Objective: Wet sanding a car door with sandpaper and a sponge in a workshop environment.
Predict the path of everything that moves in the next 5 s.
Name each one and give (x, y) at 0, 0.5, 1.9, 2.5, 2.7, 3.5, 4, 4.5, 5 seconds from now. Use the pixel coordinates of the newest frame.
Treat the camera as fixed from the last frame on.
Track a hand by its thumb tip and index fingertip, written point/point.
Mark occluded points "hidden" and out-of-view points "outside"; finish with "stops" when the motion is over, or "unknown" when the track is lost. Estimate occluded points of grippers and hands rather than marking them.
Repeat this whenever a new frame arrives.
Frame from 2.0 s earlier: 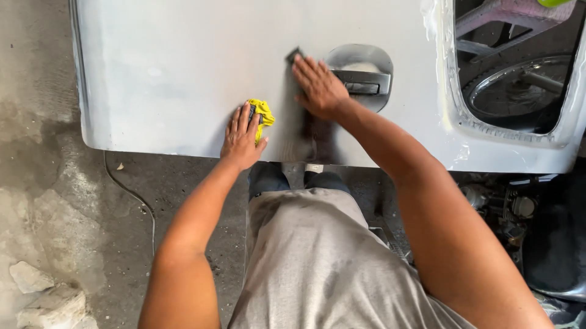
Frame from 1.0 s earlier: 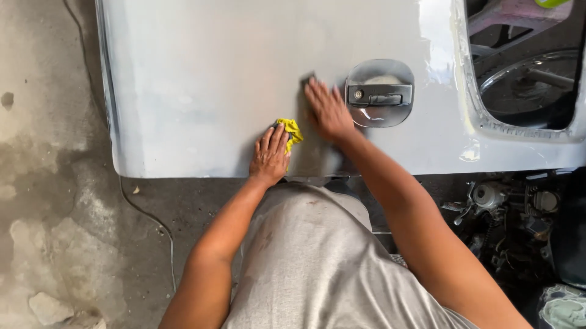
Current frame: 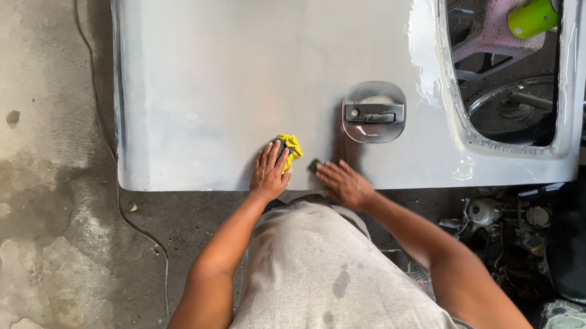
yellow and grey rag: (288, 148) (290, 154) (289, 151) (287, 152) (291, 153) (351, 154) (357, 136) (333, 142) (299, 153)
dark sandpaper block: (317, 167) (317, 167) (326, 155) (318, 167) (325, 83) (369, 154) (453, 154) (457, 131) (357, 162)
left hand: (291, 170)/(287, 148) (291, 173)/(286, 153) (291, 171)/(286, 150) (290, 170)/(284, 151) (292, 172)/(285, 153) (341, 174)/(347, 153) (358, 155)/(354, 134) (336, 158)/(324, 143) (299, 172)/(289, 155)
right hand: (323, 190)/(317, 167) (323, 198)/(317, 174) (329, 185)/(324, 162) (327, 193)/(320, 173) (320, 112)/(323, 88) (348, 180)/(363, 158) (427, 172)/(445, 155) (433, 155)/(446, 136) (362, 192)/(357, 169)

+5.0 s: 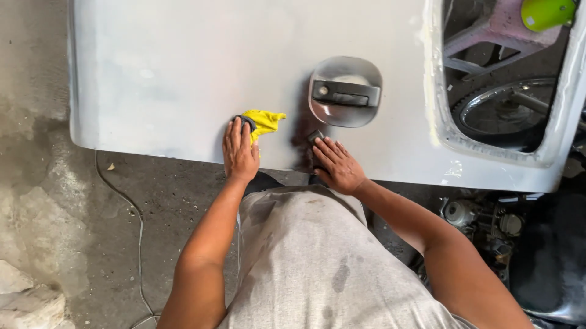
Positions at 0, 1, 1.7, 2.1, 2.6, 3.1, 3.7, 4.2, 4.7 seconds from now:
yellow and grey rag: (257, 122) (212, 70) (209, 70) (206, 69) (172, 61) (169, 62) (167, 65) stops
dark sandpaper block: (316, 139) (276, 19) (269, 0) (241, 53) (230, 69) (195, 103) (195, 60) (185, 116) (183, 113)
left hand: (256, 142)/(246, 123) (210, 93)/(201, 69) (210, 87)/(201, 65) (209, 83)/(201, 64) (175, 73)/(162, 55) (173, 75)/(161, 57) (171, 81)/(157, 62) stops
right hand: (317, 171)/(315, 146) (258, 53)/(274, 27) (247, 37)/(263, 9) (246, 85)/(240, 58) (249, 91)/(234, 74) (217, 124)/(199, 111) (217, 80)/(199, 68) (209, 130)/(191, 121) (206, 129)/(189, 115)

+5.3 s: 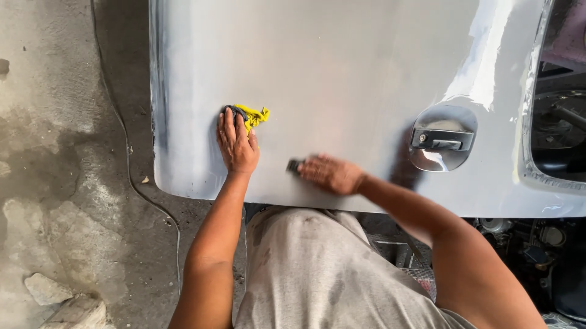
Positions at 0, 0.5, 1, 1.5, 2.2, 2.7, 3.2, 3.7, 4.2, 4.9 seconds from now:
yellow and grey rag: (245, 116) (290, 50) (340, 146) (227, 102) (236, 132) (237, 133) (272, 148) (379, 192) (422, 285) outside
dark sandpaper block: (296, 167) (311, 170) (365, 118) (265, 180) (332, 160) (249, 180) (294, 180) (376, 221) (426, 288) outside
left hand: (253, 131)/(238, 114) (297, 67)/(285, 44) (325, 183)/(332, 164) (233, 122)/(221, 104) (240, 162)/(233, 143) (239, 162)/(231, 144) (278, 177)/(275, 158) (364, 213)/(374, 203) (425, 281)/(428, 281) outside
right hand: (323, 171)/(308, 159) (320, 200)/(312, 178) (361, 144)/(365, 123) (281, 207)/(270, 188) (324, 187)/(327, 164) (252, 208)/(249, 185) (298, 210)/(291, 188) (374, 228)/(382, 222) (423, 296)/(430, 288) outside

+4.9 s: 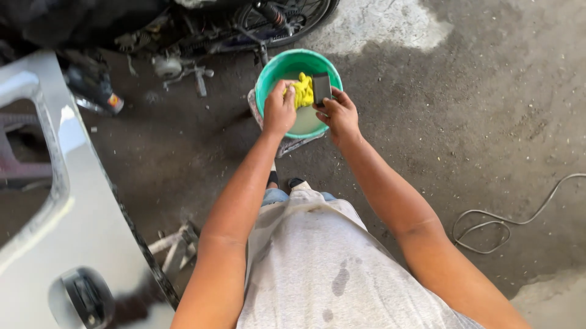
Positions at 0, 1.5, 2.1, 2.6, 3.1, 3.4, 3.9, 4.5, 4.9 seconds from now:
yellow and grey rag: (301, 91) (302, 75) (297, 92) (307, 89) (298, 87) (301, 101) (311, 77) (310, 80) (308, 95)
dark sandpaper block: (321, 90) (306, 74) (306, 75) (320, 82) (308, 94) (308, 94) (326, 77) (319, 82) (313, 78)
left hand: (292, 86)/(296, 83) (299, 79)/(297, 66) (297, 80)/(299, 85) (307, 72)/(307, 80) (302, 103)/(299, 93) (300, 91)/(298, 97) (315, 69)/(313, 74) (314, 84)/(307, 80) (299, 85)/(304, 86)
right hand: (326, 100)/(327, 88) (309, 79)/(309, 72) (302, 80)/(298, 75) (319, 83)/(317, 81) (312, 100)/(314, 91) (304, 99)/(308, 97) (323, 80)/(321, 80) (322, 86)/(323, 79) (310, 83)/(308, 81)

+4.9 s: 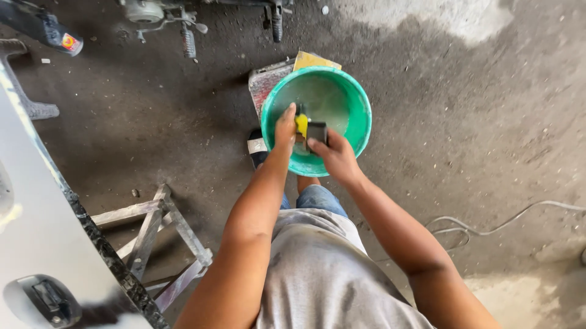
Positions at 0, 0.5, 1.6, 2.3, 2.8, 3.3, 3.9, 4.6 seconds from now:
yellow and grey rag: (301, 122) (275, 140) outside outside outside outside stops
dark sandpaper block: (316, 134) (294, 133) outside outside outside outside outside outside
left hand: (293, 109)/(299, 109) (285, 144)/(281, 140) (11, 239)/outside outside outside outside outside outside
right hand: (311, 141)/(308, 134) (288, 136)/(285, 134) outside outside outside outside outside outside

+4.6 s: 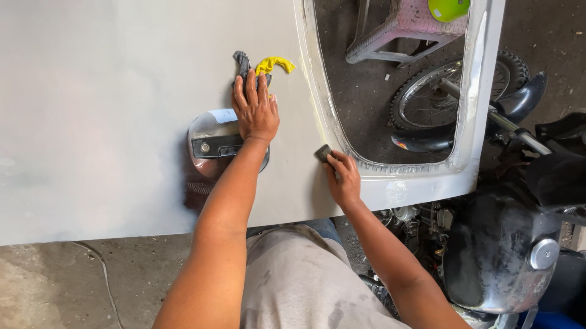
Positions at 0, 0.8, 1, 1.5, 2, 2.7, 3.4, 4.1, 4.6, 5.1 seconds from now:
dark sandpaper block: (324, 154) (300, 83) (297, 71) (298, 64) (316, 133) (316, 132) (308, 105) (297, 75) (312, 133) (316, 138)
right hand: (324, 160)/(327, 153) (302, 94)/(305, 84) (299, 84)/(302, 74) (297, 75)/(300, 66) (319, 145)/(322, 136) (316, 143)/(321, 134) (308, 114)/(312, 106) (298, 86)/(300, 76) (316, 144)/(318, 135) (318, 151)/(320, 141)

